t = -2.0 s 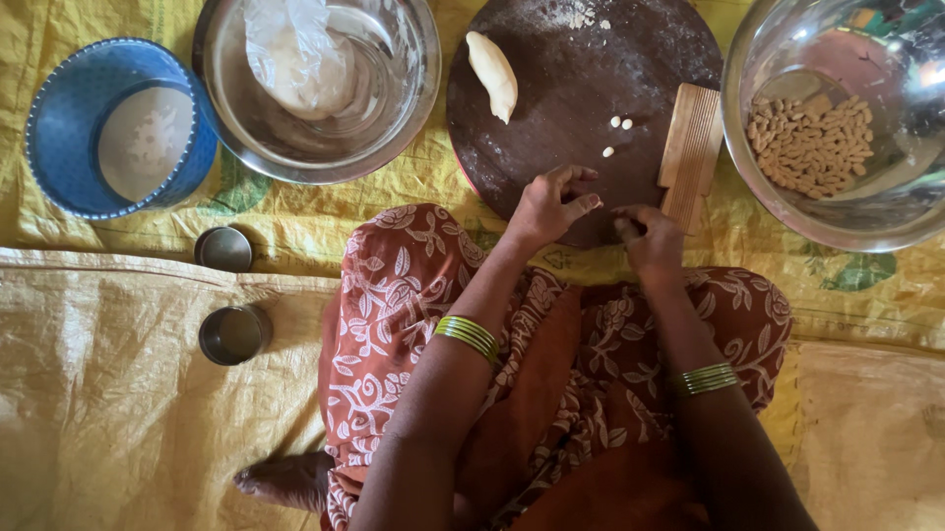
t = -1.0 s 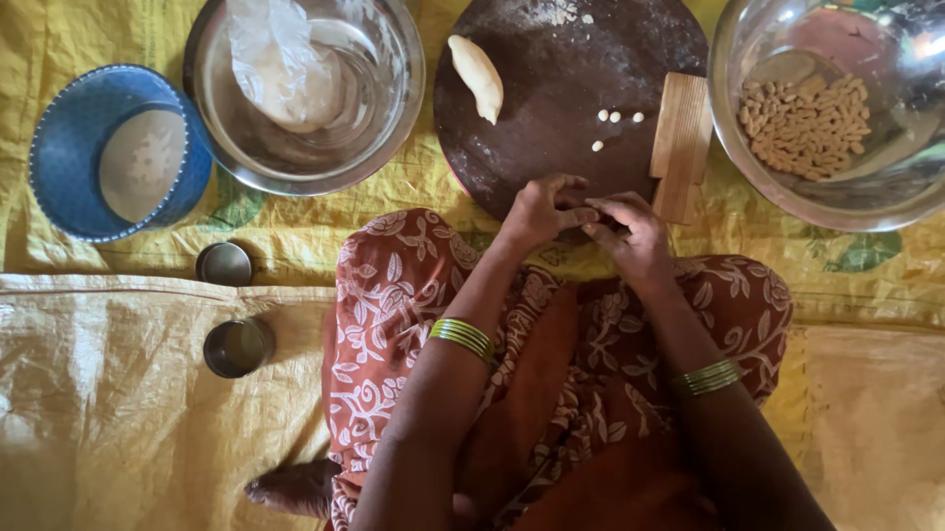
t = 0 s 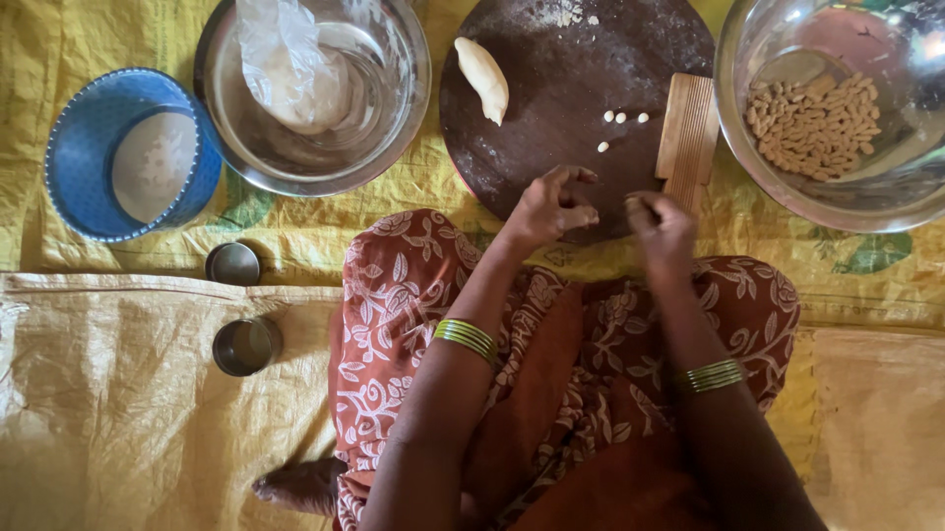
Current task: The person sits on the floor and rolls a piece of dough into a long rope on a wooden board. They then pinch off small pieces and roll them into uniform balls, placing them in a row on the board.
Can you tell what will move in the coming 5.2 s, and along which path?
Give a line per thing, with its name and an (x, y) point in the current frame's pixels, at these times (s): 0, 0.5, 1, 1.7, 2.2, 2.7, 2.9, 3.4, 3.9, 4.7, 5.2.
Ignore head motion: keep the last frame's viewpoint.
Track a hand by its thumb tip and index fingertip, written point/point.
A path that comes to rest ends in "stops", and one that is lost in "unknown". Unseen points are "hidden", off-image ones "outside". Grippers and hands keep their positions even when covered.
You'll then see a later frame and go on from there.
small dough ball: (632, 205) (642, 202) (643, 201) (645, 199) (646, 174) (647, 150) (647, 141) (637, 110) stops
left hand: (591, 214)/(589, 178) (585, 198)/(576, 173) (585, 200)/(579, 177) (584, 199)/(578, 178) (584, 200)/(579, 177) (585, 187)/(585, 176) (585, 183)/(585, 177) (598, 200)/(589, 163) (592, 212)/(582, 170) (592, 187)/(582, 161) (591, 190)/(583, 164)
right hand: (629, 201)/(630, 200) (649, 208)/(642, 193) (664, 190)/(644, 203) (644, 198)/(639, 188) (653, 190)/(647, 190) (641, 192)/(633, 180) (665, 131)/(664, 137) (605, 217)/(613, 186) (601, 217)/(606, 208) (631, 196)/(627, 189) (629, 194)/(621, 198)

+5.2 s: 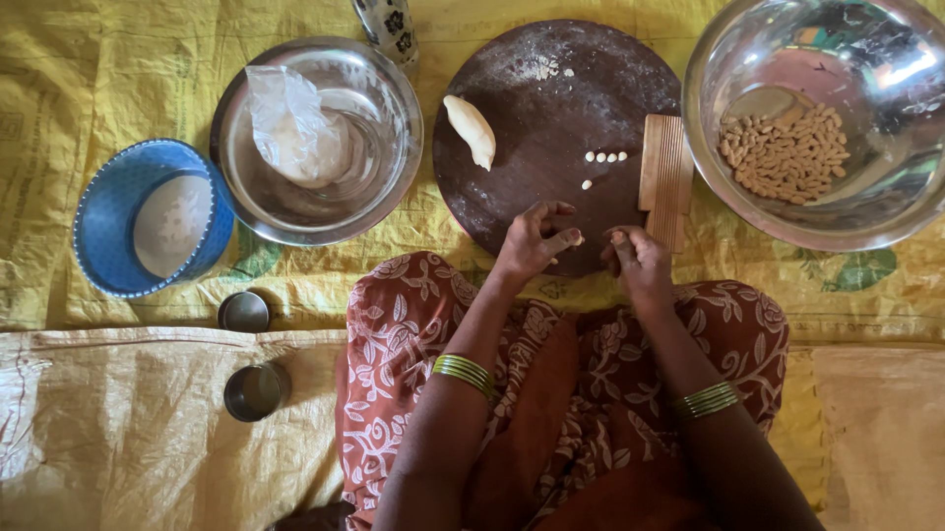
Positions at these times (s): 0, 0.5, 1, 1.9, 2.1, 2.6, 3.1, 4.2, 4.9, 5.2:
thin dough rope: (574, 239) (578, 243) (577, 240) (551, 241) (566, 250) (573, 257) (576, 258) (580, 246) stops
small dough ball: (616, 239) hidden hidden (634, 174) stops
small dough ball: hidden hidden hidden hidden hidden hidden (592, 259) (619, 247) hidden hidden
left hand: (577, 233)/(569, 210) (582, 237)/(575, 211) (581, 236)/(572, 209) (560, 217)/(539, 197) (581, 234)/(553, 202) (589, 245)/(556, 201) (585, 256)/(565, 210) (581, 243)/(572, 217) stops
right hand: (615, 235)/(608, 239) (601, 248)/(596, 239) (600, 244)/(601, 234) (660, 193)/(652, 181) (592, 257)/(595, 232) (590, 258)/(590, 241) (592, 264)/(592, 253) (612, 251)/(613, 242) (615, 247)/(612, 236) (623, 239)/(619, 238)

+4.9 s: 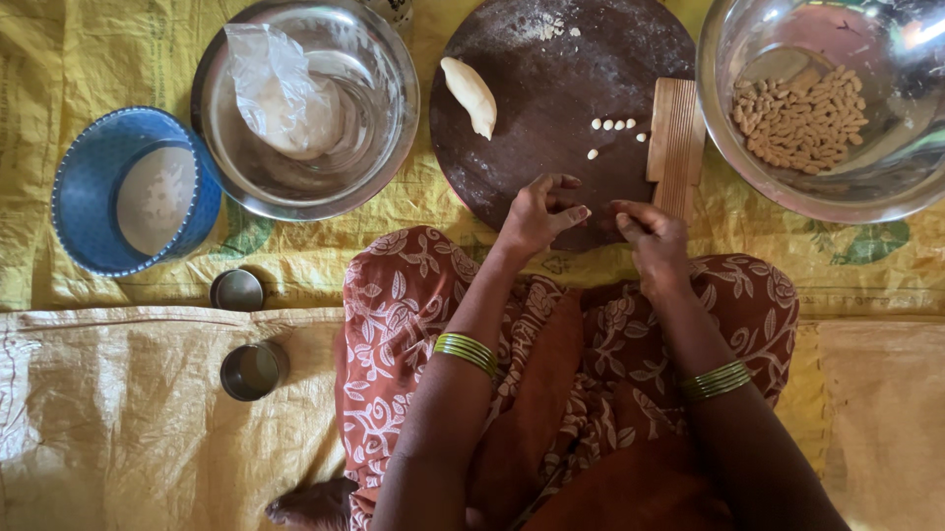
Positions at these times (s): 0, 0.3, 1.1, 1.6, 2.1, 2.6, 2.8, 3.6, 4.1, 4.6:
thin dough rope: (580, 212) (580, 211) (559, 224) (561, 221) (569, 220) (589, 222) (588, 221) (566, 234) (575, 223) (567, 217)
small dough ball: hidden hidden (614, 212) (621, 171) (627, 133) stops
small dough ball: hidden hidden hidden hidden hidden hidden hidden (596, 223) (640, 197) (636, 197)
left hand: (584, 210)/(576, 183) (584, 209)/(575, 182) (575, 197)/(571, 176) (574, 191)/(576, 184) (586, 201)/(579, 185) (596, 219)/(584, 192) (595, 219)/(581, 194) (583, 220)/(584, 221) (588, 215)/(585, 214) (579, 206)/(576, 212)
right hand: (619, 215)/(616, 203) (628, 207)/(624, 205) (608, 217)/(614, 205) (599, 206)/(622, 190) (594, 227)/(605, 204) (587, 233)/(594, 207) (591, 229)/(596, 209) (595, 227)/(597, 216) (635, 198)/(631, 196) (639, 194)/(636, 185)

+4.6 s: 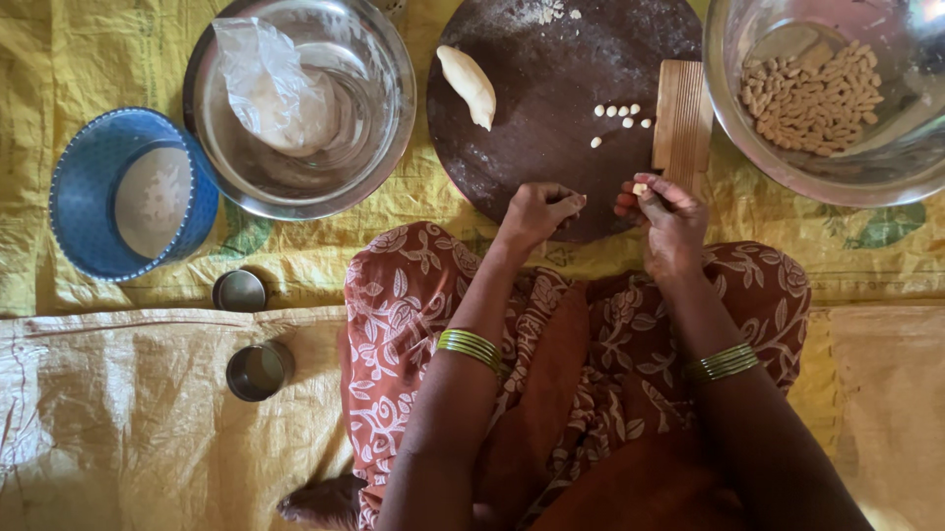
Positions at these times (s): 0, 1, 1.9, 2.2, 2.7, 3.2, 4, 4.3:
thin dough rope: (570, 211) (568, 213) (570, 211) (571, 208) (570, 201) stops
small dough ball: (639, 189) hidden hidden hidden hidden (605, 107) stops
left hand: (581, 200)/(579, 205) (580, 201)/(576, 205) (579, 199)/(575, 202) (580, 200)/(574, 202) (582, 194)/(577, 196) (576, 183)/(579, 177) (579, 189)/(566, 166) (580, 187)/(570, 165)
right hand: (643, 185)/(640, 177) (641, 194)/(627, 194) (627, 191)/(621, 182) (625, 190)/(621, 189) (612, 157)/(621, 149) (640, 117)/(635, 111) (586, 197)/(587, 176) (589, 194)/(590, 179)

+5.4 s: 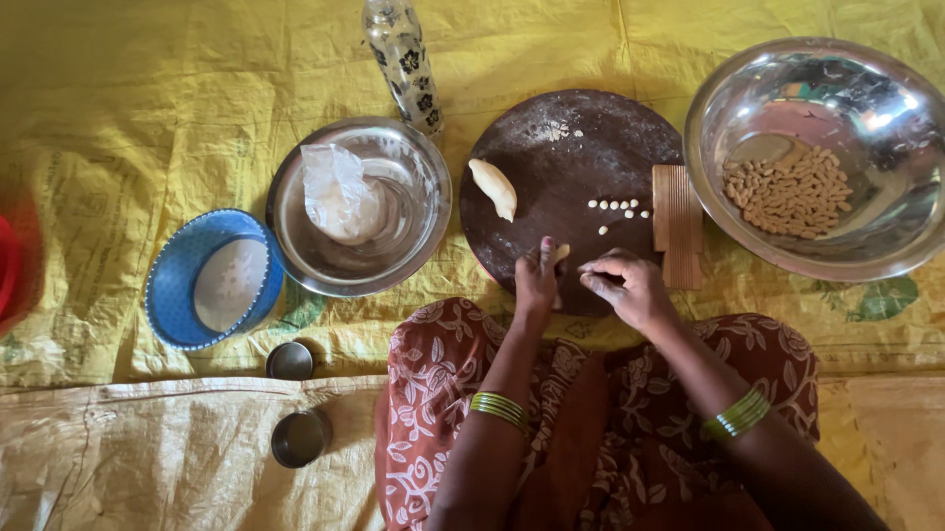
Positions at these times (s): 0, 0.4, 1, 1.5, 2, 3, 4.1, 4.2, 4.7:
thin dough rope: (558, 265) (569, 226) (560, 261) (544, 245) (556, 277) (560, 281) (563, 272) (568, 254) (540, 249)
left hand: (551, 242)/(567, 255) (515, 214)/(581, 206) (467, 238)/(542, 221) (494, 245)/(542, 231) (549, 246)/(548, 241) (578, 255)/(569, 239) (529, 233)/(561, 231) (505, 239)/(563, 225) (466, 252)/(525, 213)
right hand: (588, 277)/(587, 271) (593, 254)/(568, 225) (560, 289)/(523, 275) (569, 274)/(559, 272) (590, 207)/(586, 195) (589, 264)/(585, 248) (596, 259)/(593, 251) (569, 274)/(561, 271) (578, 305)/(533, 278)

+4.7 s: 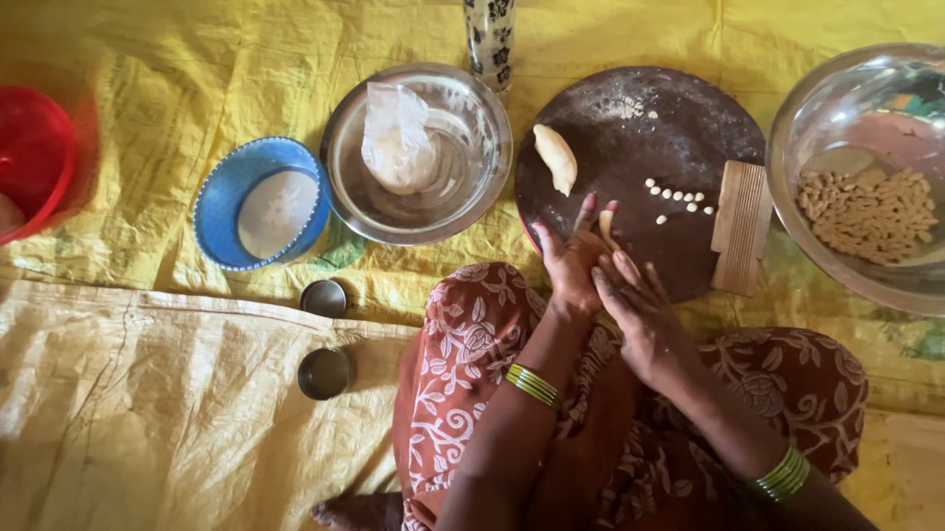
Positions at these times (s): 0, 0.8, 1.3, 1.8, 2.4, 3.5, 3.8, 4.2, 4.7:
thin dough rope: (610, 236) (613, 229) (627, 236) (624, 272) (650, 262) (653, 272) (654, 273) (633, 247) (619, 220)
left hand: (531, 227)/(597, 198) (543, 219)/(616, 191) (551, 215)/(621, 197) (618, 238)/(621, 230) (656, 265)/(647, 244) (647, 270)/(645, 272) (644, 271)/(640, 272) (607, 219)/(641, 223) (540, 224)/(599, 198)
right hand: (640, 300)/(601, 264) (635, 303)/(606, 254) (621, 285)/(613, 274) (665, 261)/(661, 246) (659, 268)/(663, 248) (664, 277)/(669, 271) (663, 277)/(671, 272) (644, 278)/(646, 279) (625, 275)/(619, 237)

